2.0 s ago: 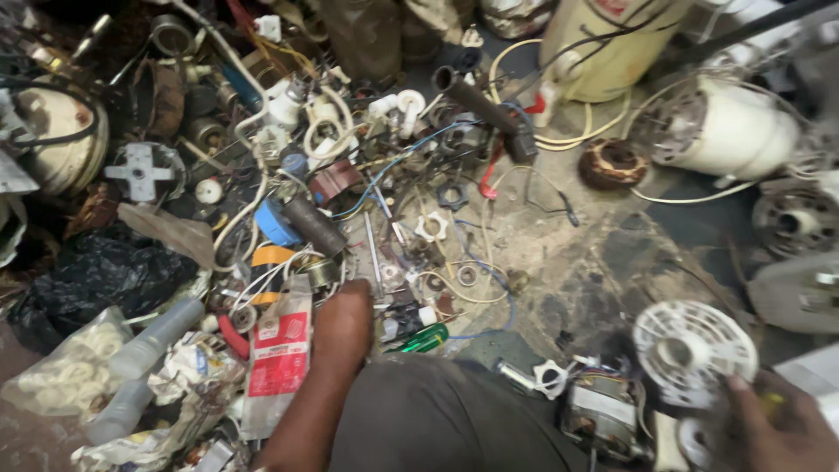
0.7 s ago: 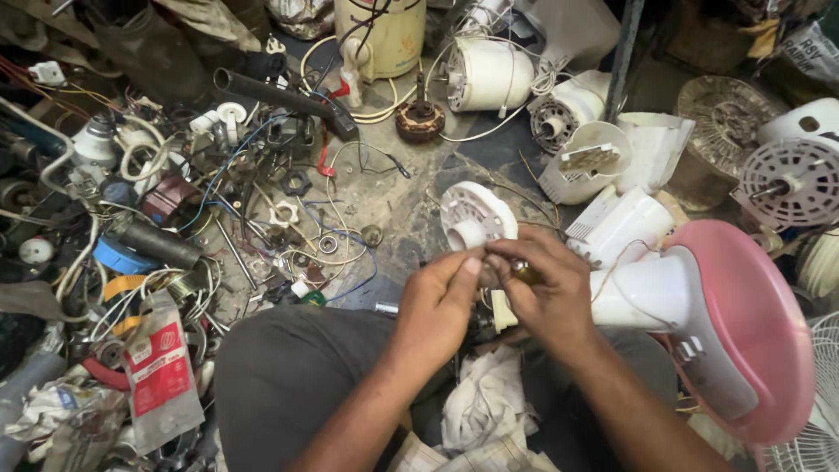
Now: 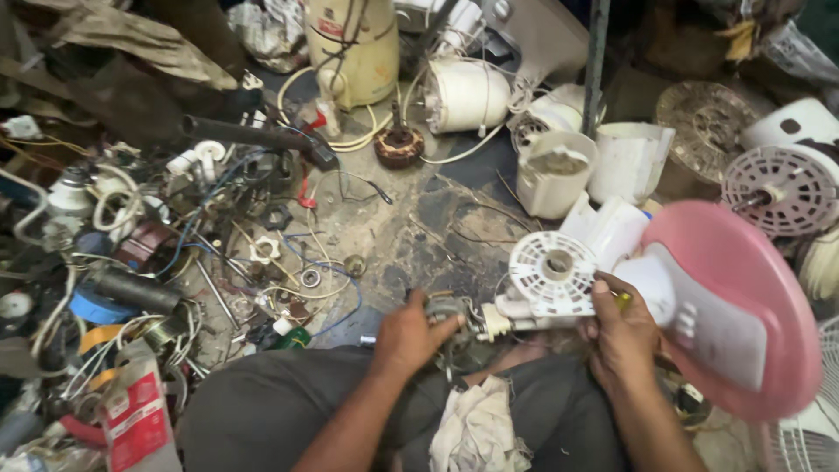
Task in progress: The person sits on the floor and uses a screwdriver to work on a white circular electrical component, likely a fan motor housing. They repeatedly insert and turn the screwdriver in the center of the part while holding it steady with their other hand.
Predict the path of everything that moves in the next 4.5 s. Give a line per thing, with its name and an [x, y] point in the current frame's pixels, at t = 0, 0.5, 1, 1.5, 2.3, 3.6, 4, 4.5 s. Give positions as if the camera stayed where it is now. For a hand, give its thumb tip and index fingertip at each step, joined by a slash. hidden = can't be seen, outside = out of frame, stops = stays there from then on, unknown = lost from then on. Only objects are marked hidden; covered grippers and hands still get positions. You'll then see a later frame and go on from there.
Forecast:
white round slotted motor cover: [553, 273] [533, 247] [443, 277] [431, 272] [430, 296] [435, 295] [429, 287] [429, 287]
yellow-handled screwdriver: [623, 300] [602, 266] [484, 237] [477, 249] [400, 259] [393, 266] [414, 177] [396, 248]
table fan body with pink base, white neck and motor: [652, 288] [660, 297] [652, 302] [632, 292] [557, 298] [536, 296] [565, 291] [607, 284]
left hand: [461, 321]/[424, 302] [434, 267]/[423, 271] [392, 263]/[421, 275] [402, 266]/[400, 276] [386, 267]/[389, 279] [387, 263]/[395, 277] stops
right hand: [600, 286]/[597, 278] [578, 255]/[574, 247] [462, 253]/[458, 250] [454, 259]/[451, 250] [405, 283]/[400, 280] [402, 280]/[406, 268] [395, 193]/[410, 184] [399, 254]/[387, 223]

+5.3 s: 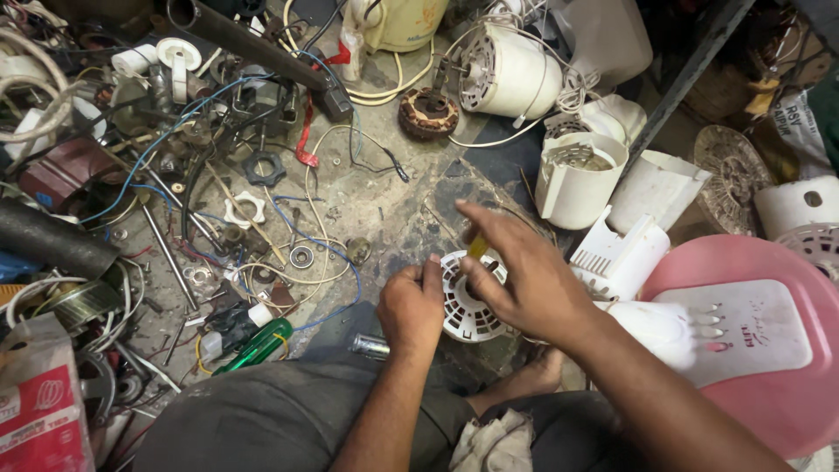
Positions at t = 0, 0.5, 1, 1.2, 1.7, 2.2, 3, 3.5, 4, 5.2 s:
white round slotted motor cover: [472, 298] [473, 295] [469, 296] [469, 303] [458, 311] [461, 311] [464, 307] stops
yellow-handled screwdriver: [476, 250] [479, 249] [482, 250] [477, 253] [477, 274] [480, 271] [475, 275] [469, 276] [470, 277] [463, 276]
left hand: [436, 257]/[432, 280] [432, 256]/[432, 279] [433, 257]/[429, 277] [430, 272]/[428, 280] [420, 292]/[430, 300] [420, 289]/[432, 310] [424, 289]/[432, 304] [424, 289]/[428, 298] stops
right hand: [464, 271]/[459, 207] [471, 266]/[473, 209] [468, 264]/[469, 211] [465, 266]/[468, 207] [472, 291]/[468, 230] [478, 290]/[470, 233] [473, 293]/[467, 235] [468, 295]/[459, 235] [463, 298]/[460, 236] [467, 295]/[447, 247]

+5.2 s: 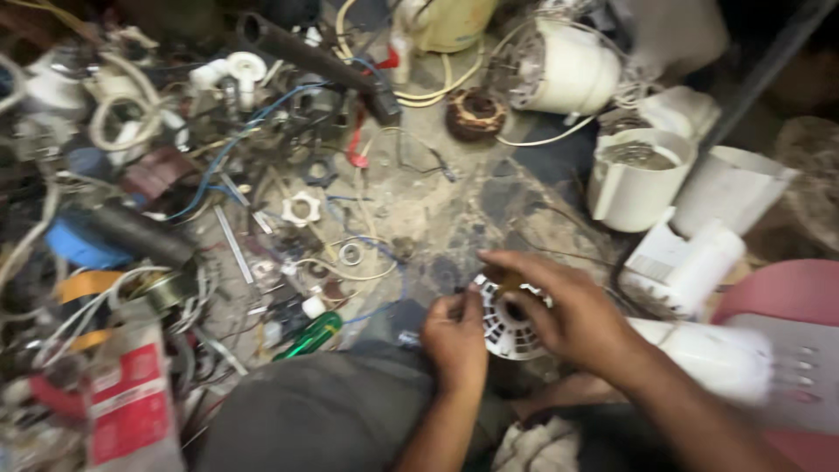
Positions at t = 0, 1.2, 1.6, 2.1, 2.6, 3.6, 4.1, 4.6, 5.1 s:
white round slotted motor cover: [514, 315] [531, 318] [532, 316] [531, 324] [529, 323] [532, 321] [507, 322] [522, 319] [516, 328]
yellow-handled screwdriver: [507, 283] [621, 316] [610, 326] [599, 330] [598, 332] [594, 334] [575, 329] [587, 327] [582, 336]
table fan body with pink base, white neck and motor: [721, 363] [755, 373] [773, 365] [772, 355] [769, 352] [769, 353] [708, 355] [637, 333] [656, 349]
left hand: [471, 287]/[470, 301] [480, 295]/[479, 291] [508, 326]/[490, 282] [525, 343]/[496, 288] [532, 344]/[496, 286] [540, 343]/[500, 276] [481, 325]/[444, 264] [237, 317]/[237, 318] [238, 302]/[234, 302]
right hand: [512, 302]/[492, 255] [587, 312]/[588, 283] [578, 317]/[581, 286] [570, 322]/[578, 308] [568, 326]/[574, 315] [566, 325]/[567, 308] [554, 325]/[562, 309] [564, 325]/[566, 315] [558, 330]/[565, 319]

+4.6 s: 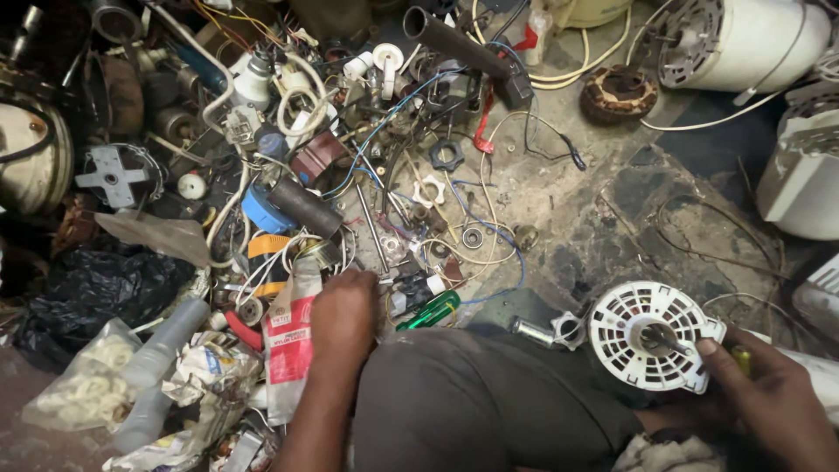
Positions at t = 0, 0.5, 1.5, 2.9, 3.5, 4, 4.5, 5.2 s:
yellow-handled screwdriver: [741, 359] [731, 369] [719, 365] [720, 363] [722, 364] [721, 363] [722, 359] outside
table fan body with pink base, white neck and motor: [819, 380] outside outside outside outside outside outside outside
left hand: [368, 292]/[368, 293] [369, 279]/[366, 279] [699, 381]/[702, 362] [686, 373]/[684, 348] [675, 374]/[682, 354] [670, 373]/[681, 345] [665, 418]/[686, 374] [671, 410]/[691, 373]
right hand: [708, 352]/[713, 340] [697, 357]/[710, 346] [695, 352]/[707, 335] [695, 350]/[705, 336] [698, 348]/[708, 335] [696, 348]/[705, 338] [694, 345]/[706, 331] outside

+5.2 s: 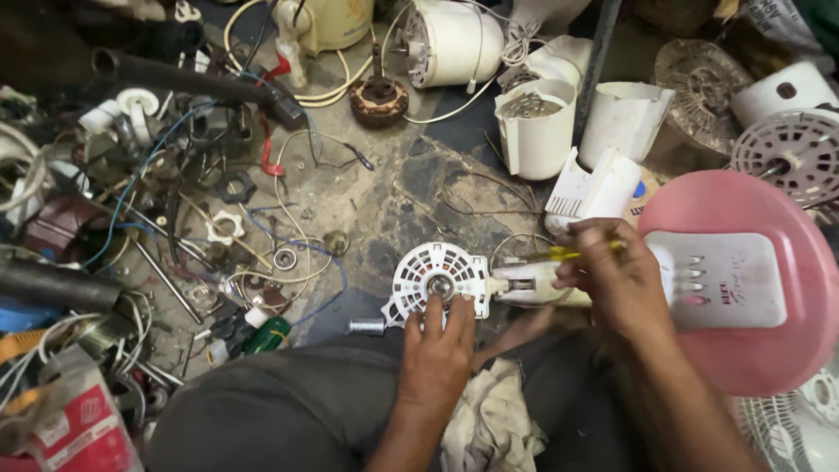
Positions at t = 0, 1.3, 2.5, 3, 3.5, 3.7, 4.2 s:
yellow-handled screwdriver: [577, 250] [495, 286] [476, 283] [463, 289] [455, 287] [455, 288] [464, 286]
table fan body with pink base, white neck and motor: [662, 278] [625, 283] [622, 283] [622, 281] [621, 279] [620, 282] [620, 286]
right hand: [589, 237]/[575, 234] [496, 297]/[496, 261] [481, 295]/[479, 247] [470, 304]/[459, 261] [470, 302]/[458, 259] [471, 301]/[456, 261] [474, 299]/[461, 255]

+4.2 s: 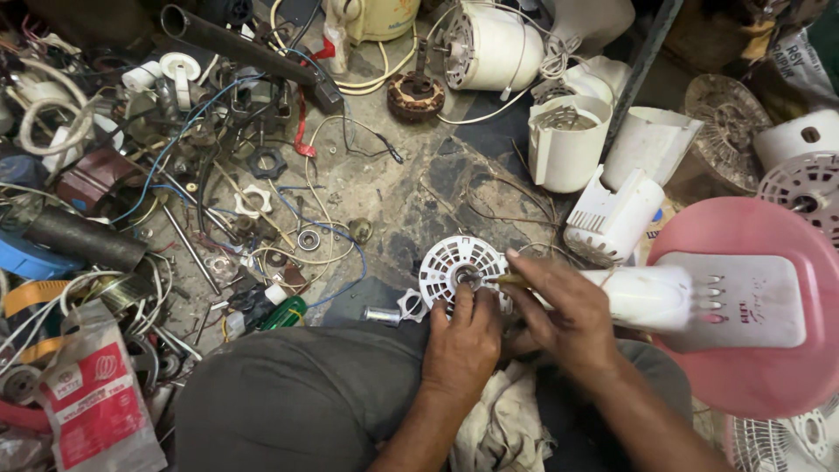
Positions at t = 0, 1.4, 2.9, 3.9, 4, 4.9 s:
white round slotted motor cover: [463, 277] [475, 279] stops
yellow-handled screwdriver: [509, 281] [527, 266] stops
table fan body with pink base, white neck and motor: [654, 299] [606, 291] [633, 291] [673, 277] stops
left hand: [493, 327]/[491, 296] [490, 357]/[490, 327] [186, 280]/[181, 263] [458, 262]/[471, 253] [460, 262]/[464, 260] [473, 263]/[474, 252]
right hand: [515, 294]/[511, 249] [506, 271]/[510, 250] [503, 274]/[508, 254] stops

